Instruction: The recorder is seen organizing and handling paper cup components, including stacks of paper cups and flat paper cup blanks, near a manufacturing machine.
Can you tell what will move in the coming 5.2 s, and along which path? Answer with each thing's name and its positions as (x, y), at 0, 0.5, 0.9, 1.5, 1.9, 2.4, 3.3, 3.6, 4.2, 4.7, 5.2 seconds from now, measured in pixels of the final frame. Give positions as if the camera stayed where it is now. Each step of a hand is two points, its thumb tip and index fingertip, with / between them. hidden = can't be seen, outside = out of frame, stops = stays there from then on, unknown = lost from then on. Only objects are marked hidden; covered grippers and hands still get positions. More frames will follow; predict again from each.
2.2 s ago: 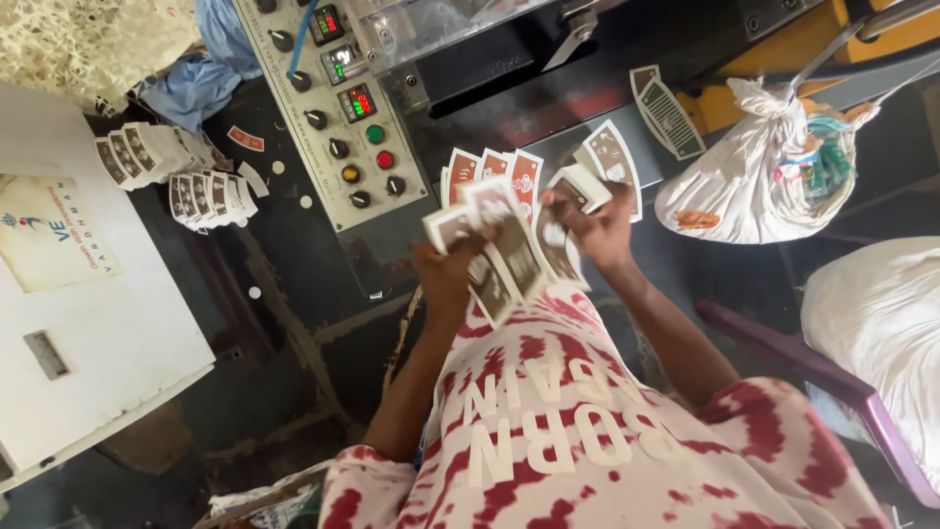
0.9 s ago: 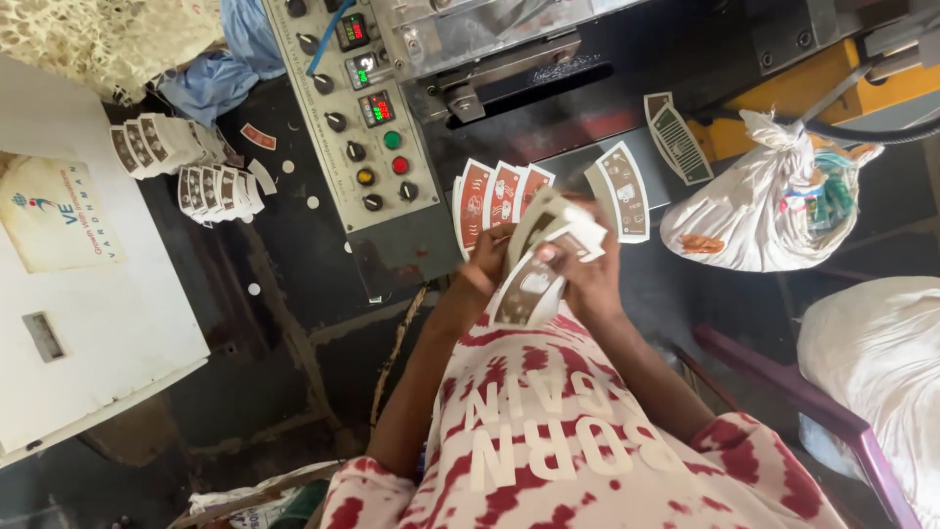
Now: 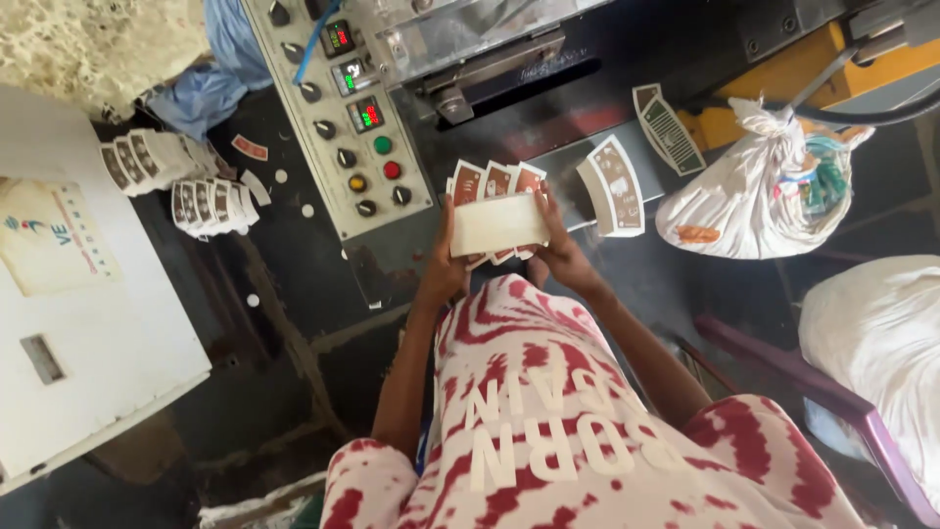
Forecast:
brown printed stack of cup blanks: (498, 223) (589, 213) (581, 187) stops
red printed stack of cup blanks: (496, 182) (496, 182) (496, 182) (477, 210) (448, 221) (460, 236) (497, 272) (510, 242) (564, 290) (515, 282) (489, 233)
left hand: (471, 243)/(444, 193) (584, 187)/(568, 164) (542, 153)/(523, 127) (454, 221)/(435, 215) (437, 222)/(413, 209) (471, 252)/(462, 219) (485, 268)/(482, 256) (440, 238)/(438, 222) (482, 235)/(489, 218) (434, 204)/(482, 201) (473, 259)/(455, 205)
right hand: (525, 243)/(537, 187) (601, 255)/(597, 246) (599, 252)/(593, 263) (503, 220)/(531, 185) (480, 229)/(482, 215) (491, 251)/(492, 196) (538, 241)/(536, 229) (588, 205)/(594, 184) (527, 253)/(516, 218) (504, 259)/(506, 205) (513, 258)/(513, 189)

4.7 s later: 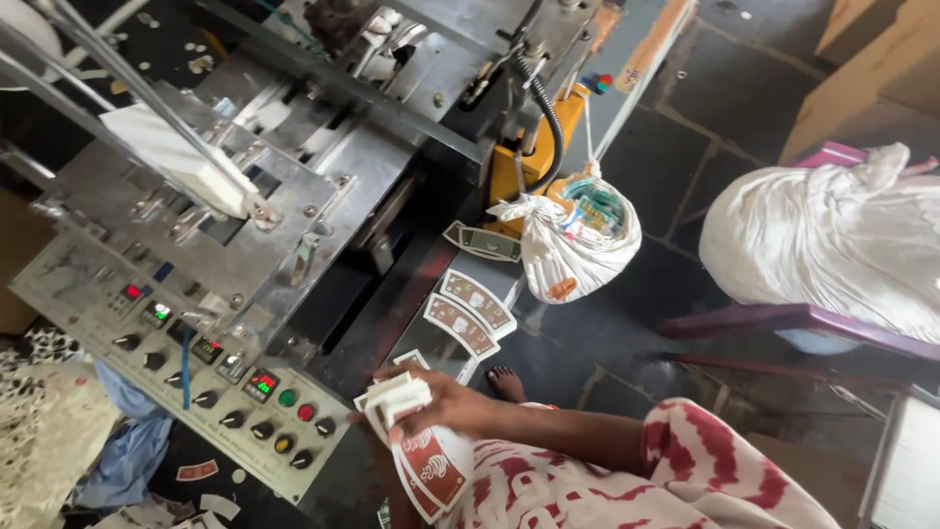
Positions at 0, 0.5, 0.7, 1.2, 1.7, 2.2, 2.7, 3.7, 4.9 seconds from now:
red printed stack of cup blanks: (423, 448) (391, 419) (403, 405) (391, 412) (448, 353) (436, 352) stops
olive printed stack of cup blanks: (404, 364) (404, 364) (404, 364) (404, 364) (404, 364) (412, 411) (381, 463) (380, 479) (375, 511)
left hand: (350, 422)/(391, 389) (409, 443)/(366, 412) (410, 433)/(380, 395) (396, 438)/(360, 411) (438, 337)/(425, 318) (412, 382)/(405, 365) (377, 456)/(350, 448) (379, 477)/(376, 462) (320, 474)/(331, 458)
right hand: (405, 436)/(381, 395) (432, 421)/(393, 372) (441, 409)/(413, 371) (435, 408)/(419, 365) (482, 376)/(498, 366) (472, 402)/(473, 407) (427, 453)/(425, 440) (445, 427)/(430, 418) (461, 479)/(444, 453)

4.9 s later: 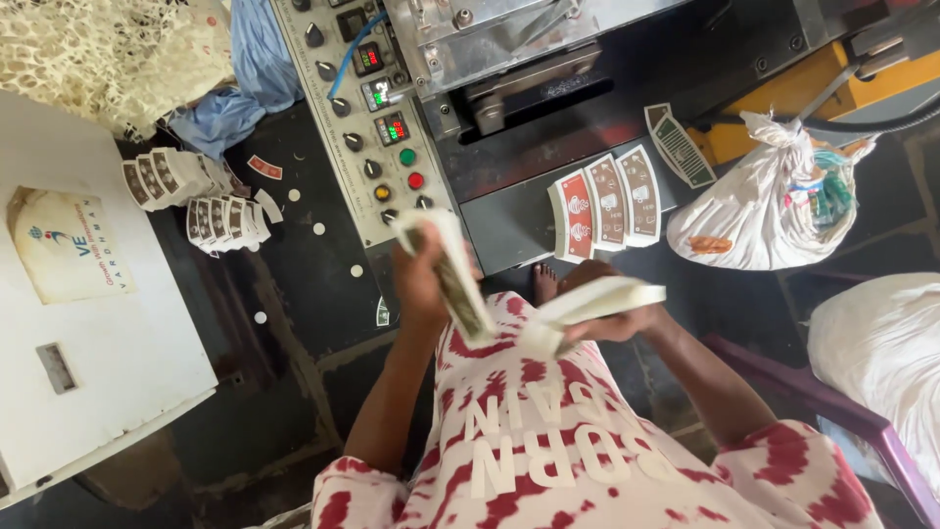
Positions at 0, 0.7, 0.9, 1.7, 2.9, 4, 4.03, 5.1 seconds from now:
olive printed stack of cup blanks: (507, 298) (467, 222) (466, 230) (427, 227) (641, 209) (743, 417) (766, 444) outside
left hand: (452, 235)/(462, 229) (489, 256)/(477, 227) (480, 253)/(477, 227) (445, 263)/(442, 228) (585, 187)/(583, 178) (591, 313)/(588, 300) (599, 321)/(597, 312) outside
right hand: (554, 328)/(549, 298) (511, 257)/(530, 192) (487, 262)/(488, 219) (502, 258)/(500, 223) (587, 258)/(596, 264) (597, 367)/(615, 365) (610, 377)/(629, 377) outside

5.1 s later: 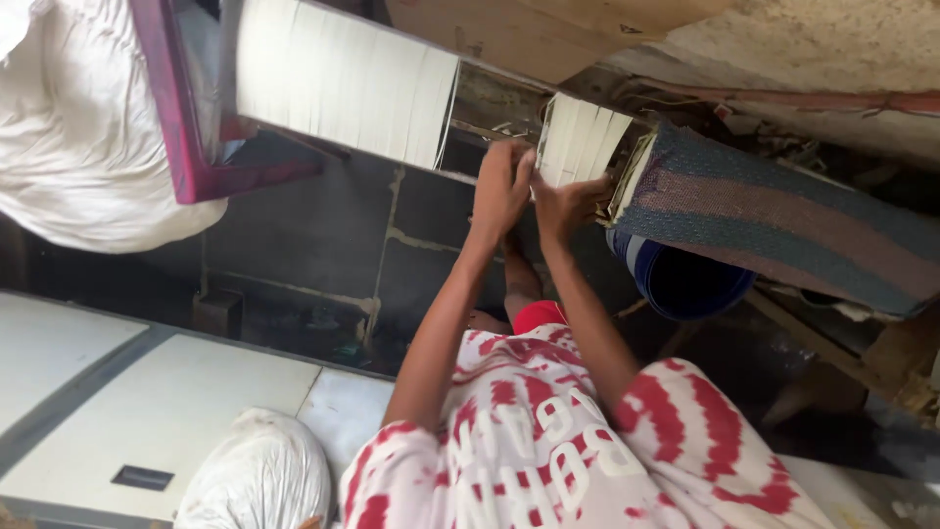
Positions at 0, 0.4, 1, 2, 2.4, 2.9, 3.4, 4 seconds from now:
olive printed stack of cup blanks: (580, 143) (583, 151) (479, 109) hidden hidden hidden hidden hidden
left hand: (532, 159)/(523, 151) (537, 140)/(534, 143) (391, 195)/(391, 188) (208, 470)/(219, 453) (150, 527)/outside outside outside outside
right hand: (538, 169)/(615, 176) (575, 162)/(618, 146) (454, 126)/(502, 75) (136, 444)/(118, 463) outside/(56, 527) outside outside outside

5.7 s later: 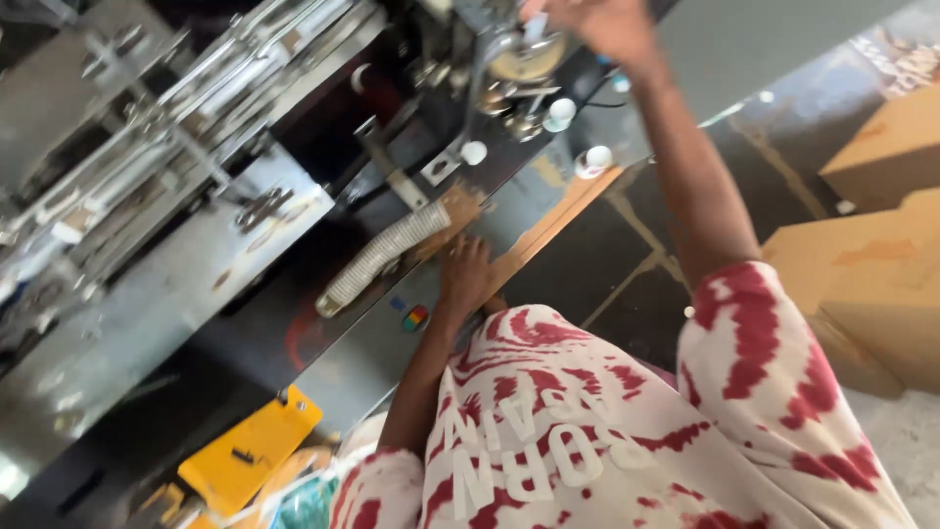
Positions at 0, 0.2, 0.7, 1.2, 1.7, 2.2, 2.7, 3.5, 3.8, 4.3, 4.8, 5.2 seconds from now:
stack of nested paper cups: hidden hidden hidden (398, 297) (346, 352) (336, 367) (325, 375) (324, 375) (331, 358) stops
left hand: (491, 273)/(484, 246) (481, 285)/(464, 256) (461, 336)/(413, 285) (416, 360)/(358, 316) (316, 390)/(297, 367) (397, 365)/(367, 338) (408, 333)/(379, 308) (394, 325)/(376, 311) (399, 325)/(368, 301) (396, 333)/(368, 304) (403, 318)/(379, 293) (384, 343)/(356, 318)

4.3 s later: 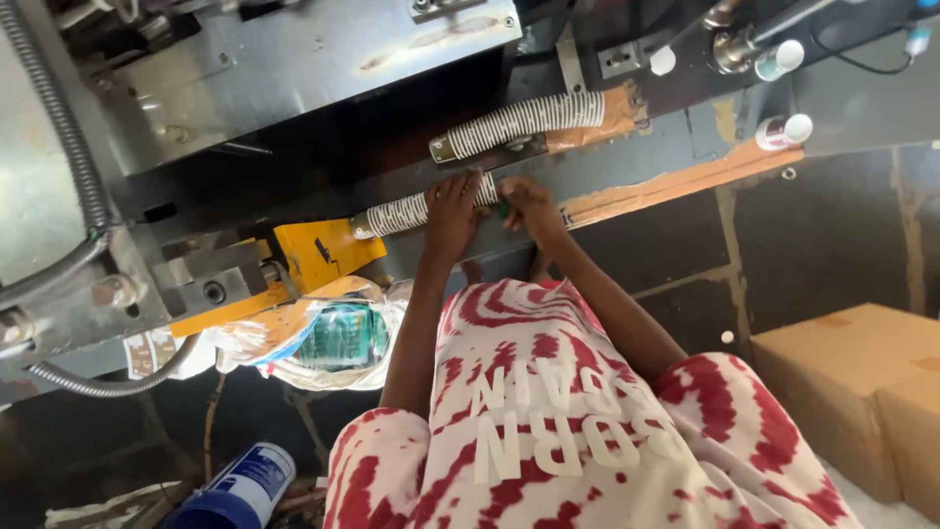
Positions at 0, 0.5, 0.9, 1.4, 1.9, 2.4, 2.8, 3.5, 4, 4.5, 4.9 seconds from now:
brown printed stack of cup blanks: hidden hidden hidden (119, 347) (119, 347) (154, 331) (117, 363) (30, 355) (29, 353) (176, 472) outside
left hand: (488, 211)/(478, 170) (504, 200)/(496, 163) (477, 215)/(466, 176) (407, 369)/(403, 357) (170, 467)/(148, 454) (143, 310)/(126, 281) (106, 341)/(110, 320) (4, 372)/outside (28, 368)/(5, 322) (166, 483)/(190, 453) outside
right hand: (513, 189)/(506, 187) (619, 103)/(621, 93) (613, 154)/(609, 149) (418, 354)/(407, 360) (210, 398)/(209, 383) (235, 386)/(236, 370) (114, 380)/(145, 356) (71, 374)/(73, 336) (42, 378)/(53, 324) (159, 490)/(195, 461) outside

